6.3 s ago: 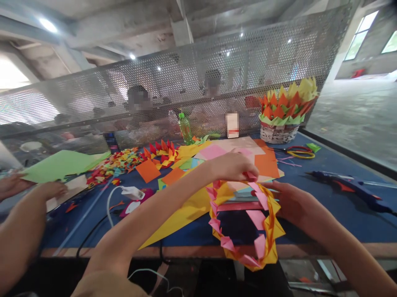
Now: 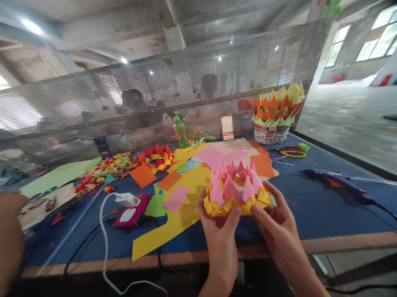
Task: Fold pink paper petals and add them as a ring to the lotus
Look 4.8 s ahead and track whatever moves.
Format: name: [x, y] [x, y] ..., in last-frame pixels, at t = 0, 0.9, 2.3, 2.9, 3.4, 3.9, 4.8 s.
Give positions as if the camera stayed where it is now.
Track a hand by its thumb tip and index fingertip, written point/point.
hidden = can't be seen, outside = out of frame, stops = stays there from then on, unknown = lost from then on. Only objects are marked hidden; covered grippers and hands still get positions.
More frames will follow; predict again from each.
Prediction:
pink and yellow origami petal ring: [236, 191] [243, 209] [279, 191] [291, 168] [304, 109] [280, 69] [278, 88]
left hand: [237, 203]/[205, 189] [213, 213]/[211, 201] [240, 177]/[241, 182] [254, 158]/[251, 154] [269, 112]/[259, 103] [263, 70]/[261, 73] [262, 90]/[257, 92]
right hand: [255, 204]/[262, 182] [281, 197]/[275, 190] [317, 202]/[303, 191] [336, 187]/[326, 170] [351, 124]/[345, 104] [303, 65]/[303, 66] [296, 83]/[299, 82]

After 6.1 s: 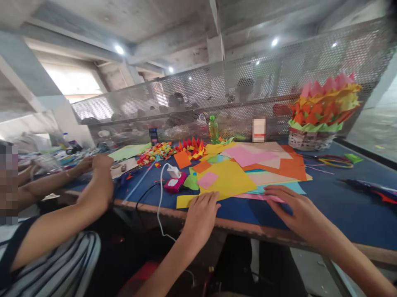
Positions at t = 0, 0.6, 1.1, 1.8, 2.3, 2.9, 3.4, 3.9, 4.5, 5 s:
large L-shaped pink paper sheet: [246, 157] [246, 157] [246, 157] [251, 154] [254, 153] [253, 155] [253, 141] [253, 169] [249, 174] [251, 179]
left hand: [216, 205]/[221, 196] [229, 213]/[234, 205] [251, 193]/[247, 188] unknown
right hand: [269, 200]/[262, 194] [268, 201]/[260, 197] [291, 212]/[281, 205] [297, 212]/[282, 205] [296, 212]/[281, 204] [296, 214]/[281, 205] [297, 202]/[294, 185] [281, 175]/[279, 179] [278, 177]/[276, 180] [283, 177]/[279, 178]

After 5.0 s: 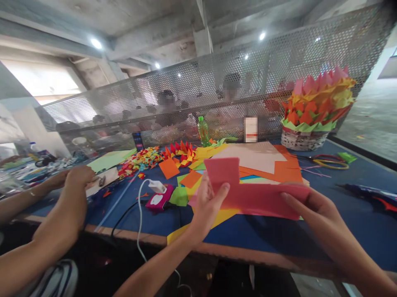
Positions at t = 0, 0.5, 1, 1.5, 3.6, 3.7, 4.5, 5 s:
large L-shaped pink paper sheet: [246, 197] [254, 202] [254, 200] [250, 199] [249, 226] [250, 226] stops
small pink paper square: [201, 199] [201, 199] [201, 199] [201, 199] [203, 199] [203, 197] [194, 177] [192, 178]
left hand: [228, 182]/[222, 175] [229, 188]/[226, 187] [227, 188]/[224, 185] [226, 185]/[227, 186] [205, 197]/[201, 188] [206, 197]/[203, 188] [192, 170]/[194, 170] [190, 169]/[191, 171]
right hand: [282, 193]/[277, 189] [281, 195]/[277, 194] [283, 197]/[280, 195] [283, 199]/[280, 199] [288, 210]/[295, 226] [288, 209]/[294, 226] [289, 208]/[296, 229] [287, 210]/[295, 230]

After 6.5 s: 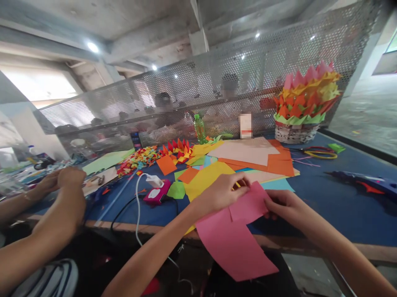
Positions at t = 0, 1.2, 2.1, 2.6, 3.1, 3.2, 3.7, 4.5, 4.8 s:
large L-shaped pink paper sheet: [233, 232] [228, 225] [237, 206] [233, 188] [233, 198] [231, 209] [234, 217] [234, 181] [238, 183]
small pink paper square: [249, 204] [245, 188] [222, 163] [210, 160] [213, 162] [215, 162] [250, 184] [215, 145] [215, 161]
left hand: [249, 188]/[251, 188] [243, 186]/[243, 179] [222, 157]/[219, 159] [209, 158]/[208, 159] [209, 159]/[209, 160] [213, 160]/[213, 161] [243, 180]/[244, 181] [211, 146]/[210, 142] [213, 161]/[214, 159]
right hand: [257, 200]/[262, 211] [252, 186]/[255, 202] [275, 211]/[270, 204] [271, 189]/[272, 185] [269, 201]/[270, 201] [278, 211]/[276, 211] [253, 189]/[252, 197] [277, 180]/[277, 180] [266, 186]/[267, 186]

